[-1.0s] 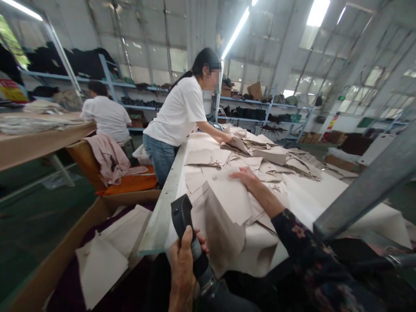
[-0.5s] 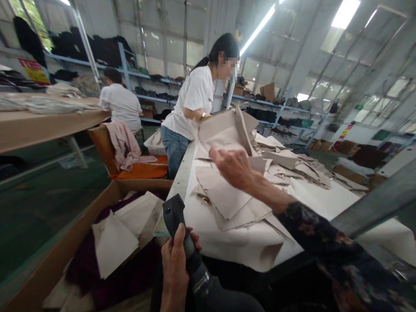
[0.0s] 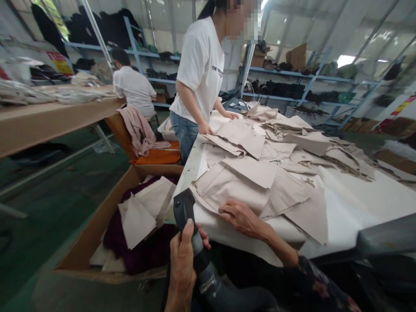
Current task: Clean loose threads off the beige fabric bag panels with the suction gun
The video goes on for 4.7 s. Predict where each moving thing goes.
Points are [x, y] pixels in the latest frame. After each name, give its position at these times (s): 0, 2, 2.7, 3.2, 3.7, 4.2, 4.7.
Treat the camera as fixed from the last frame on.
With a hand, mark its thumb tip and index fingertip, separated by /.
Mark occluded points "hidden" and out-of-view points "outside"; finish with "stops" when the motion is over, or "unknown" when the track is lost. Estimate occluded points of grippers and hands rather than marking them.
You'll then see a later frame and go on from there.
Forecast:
black suction gun with hose: [188, 222] [235, 183] [208, 184] [227, 193] [223, 187] [209, 189] [216, 183]
beige fabric bag panel: [229, 189] [245, 202] [240, 204] [241, 208] [238, 209] [236, 204] [236, 204]
left hand: [193, 219]/[201, 227] [240, 180]/[239, 191] [214, 181]/[215, 190] [232, 190]/[233, 202] [227, 185]/[229, 195] [210, 192]/[216, 200] [220, 183]/[222, 191]
right hand: [222, 214]/[224, 219] [247, 175]/[240, 171] [242, 180]/[234, 174] [239, 182]/[231, 179] stops

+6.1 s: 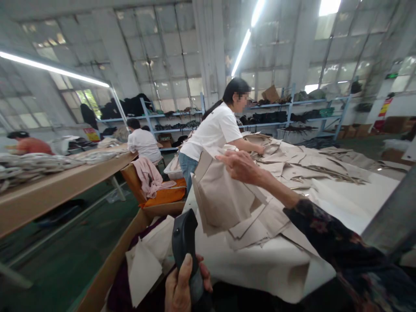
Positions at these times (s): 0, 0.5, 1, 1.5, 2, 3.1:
black suction gun with hose: [185, 250] [160, 282] [169, 270] [161, 259] [175, 257] [165, 258]
beige fabric bag panel: [222, 192] [207, 222] [206, 220] [205, 216] [205, 222] [211, 236]
left hand: [192, 251]/[201, 259] [164, 275]/[177, 284] [173, 265]/[184, 274] [166, 254]/[177, 260] [178, 253]/[188, 261] [169, 252]/[181, 258]
right hand: [227, 167]/[216, 164] [204, 249]/[195, 245] [199, 230]/[202, 239] [201, 229]/[203, 239] [204, 225]/[201, 214] [216, 230]/[218, 238]

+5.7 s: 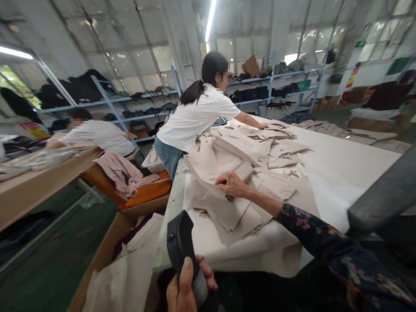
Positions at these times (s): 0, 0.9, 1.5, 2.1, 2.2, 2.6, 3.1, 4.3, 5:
black suction gun with hose: [184, 253] [184, 257] [173, 284] [172, 279] [171, 279] [169, 268] [146, 273] [169, 283] [189, 278]
beige fabric bag panel: [214, 169] [207, 199] [206, 199] [203, 224] [204, 225] [209, 233] [204, 233] [208, 235] [214, 231]
left hand: [191, 255]/[202, 262] [189, 256]/[200, 261] [179, 288]/[194, 289] [180, 287]/[195, 286] [179, 286]/[196, 284] [174, 280]/[190, 277] [150, 271]/[169, 267] [167, 294]/[191, 287] [182, 287]/[206, 285]
right hand: [218, 184]/[217, 188] [216, 211]/[206, 210] [217, 210]/[215, 213] [202, 223]/[206, 230] [203, 224]/[206, 232] [198, 235]/[205, 237] [197, 232]/[207, 229] [204, 228]/[214, 227] [212, 227]/[224, 227]

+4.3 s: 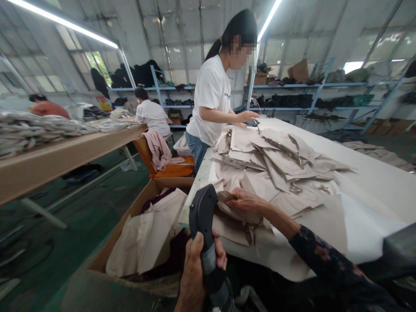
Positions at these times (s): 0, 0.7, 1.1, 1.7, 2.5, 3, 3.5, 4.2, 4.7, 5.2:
black suction gun with hose: [203, 225] [218, 227] [217, 221] [219, 217] [266, 198] [255, 184] [251, 197] [246, 196] [243, 203] [240, 211]
beige fabric bag panel: [231, 210] [237, 208] [240, 205] [245, 183] [247, 185] [239, 201] [228, 198] [224, 199] [221, 201] [219, 200]
left hand: [203, 230]/[218, 235] [214, 230]/[230, 237] [216, 226]/[229, 231] [223, 219]/[230, 227] [272, 198]/[276, 211] [259, 185]/[262, 196] [255, 199]/[260, 210] [249, 198]/[254, 209] [247, 204]/[251, 216] [246, 214]/[252, 226]
right hand: [228, 204]/[237, 205] [236, 204]/[246, 207] [235, 190]/[243, 195] [273, 185]/[273, 189] [277, 199]/[272, 180] [270, 202]/[265, 199] [262, 201]/[256, 198] [256, 200]/[257, 204] [255, 201]/[258, 208] [253, 199]/[262, 207]

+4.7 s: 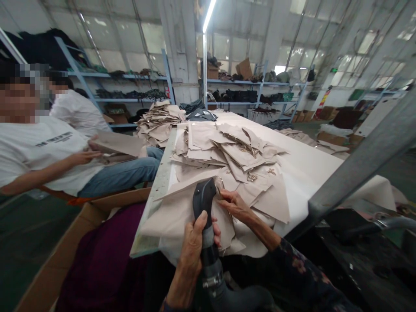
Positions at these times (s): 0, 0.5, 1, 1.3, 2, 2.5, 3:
black suction gun with hose: [203, 209] [201, 220] [187, 218] [175, 239] [170, 266] [168, 259] [164, 264]
beige fabric bag panel: [181, 212] [180, 212] [181, 207] [185, 187] [185, 207] [190, 205] [192, 205]
left hand: [207, 210]/[214, 220] [206, 222]/[215, 231] [196, 222]/[203, 228] [183, 244]/[191, 246] [176, 269]/[187, 276] [175, 258]/[184, 268] [172, 258]/[181, 269]
right hand: [217, 201]/[220, 207] [215, 199]/[225, 205] [214, 195]/[224, 203] [216, 178]/[221, 185] [199, 214]/[201, 219] [201, 212]/[204, 220] [203, 211]/[205, 221]

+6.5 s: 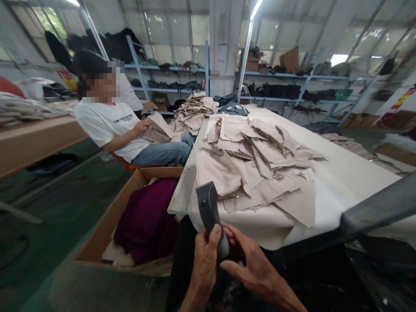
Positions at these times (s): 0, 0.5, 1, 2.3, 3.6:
black suction gun with hose: [211, 217] [296, 243] [276, 229] [282, 212] hidden
beige fabric bag panel: [216, 173] [216, 173] [219, 175] [227, 176] [246, 180]
left hand: [216, 223]/[221, 226] [250, 228]/[249, 227] [208, 177]/[203, 186] [213, 200]/[222, 190] [255, 161]/[253, 167]
right hand: [224, 267]/[219, 227] [291, 280]/[287, 268] [281, 267]/[278, 257] [285, 241]/[281, 234] unknown

